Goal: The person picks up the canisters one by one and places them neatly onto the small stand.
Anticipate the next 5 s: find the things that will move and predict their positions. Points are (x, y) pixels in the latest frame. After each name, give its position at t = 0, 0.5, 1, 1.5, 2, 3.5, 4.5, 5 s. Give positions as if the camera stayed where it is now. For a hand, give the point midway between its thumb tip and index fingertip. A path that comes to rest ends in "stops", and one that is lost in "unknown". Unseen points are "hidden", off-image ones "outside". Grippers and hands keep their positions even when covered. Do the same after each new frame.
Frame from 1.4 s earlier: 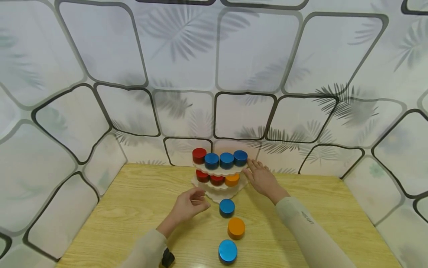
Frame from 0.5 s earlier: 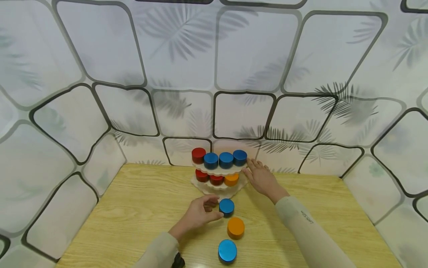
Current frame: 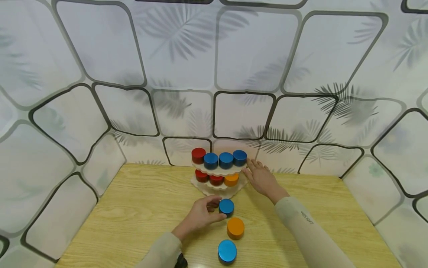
blue round canister: (226, 208) (226, 208) (227, 207) (229, 206) (229, 202) (230, 193) stops
left hand: (224, 205) (226, 205) (228, 206) (229, 205) (230, 201) (226, 196) (224, 201) (230, 214)

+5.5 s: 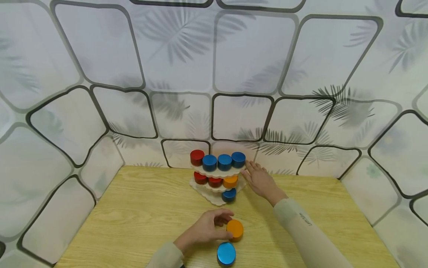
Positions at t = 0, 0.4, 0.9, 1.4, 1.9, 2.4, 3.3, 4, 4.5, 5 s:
orange round canister: (235, 230) (235, 230) (235, 230) (228, 226) (221, 217) (213, 205) (214, 199) stops
left hand: (233, 223) (234, 225) (235, 227) (228, 223) (221, 213) (213, 204) (214, 198) (216, 195) (216, 194) (212, 194)

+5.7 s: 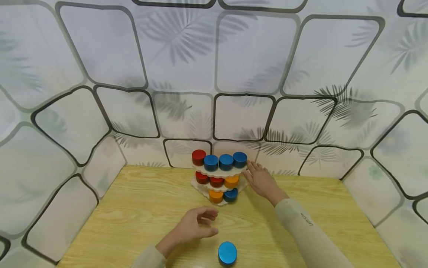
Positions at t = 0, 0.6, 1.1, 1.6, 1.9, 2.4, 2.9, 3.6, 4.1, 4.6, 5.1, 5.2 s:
blue round canister: (227, 253) (227, 253) (227, 253) (227, 253) (227, 252) (227, 252) (220, 240) (205, 215) (200, 204) (199, 196) stops
left hand: (217, 219) (229, 242) (229, 249) (230, 250) (229, 251) (229, 252) (222, 239) (208, 214) (202, 203) (200, 195) stops

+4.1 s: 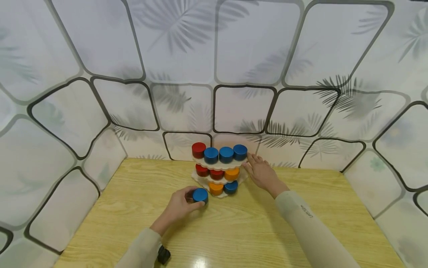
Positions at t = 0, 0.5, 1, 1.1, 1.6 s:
blue round canister: (200, 197) (199, 190) (199, 186) (199, 186) hidden
left hand: (202, 196) (200, 188) stops

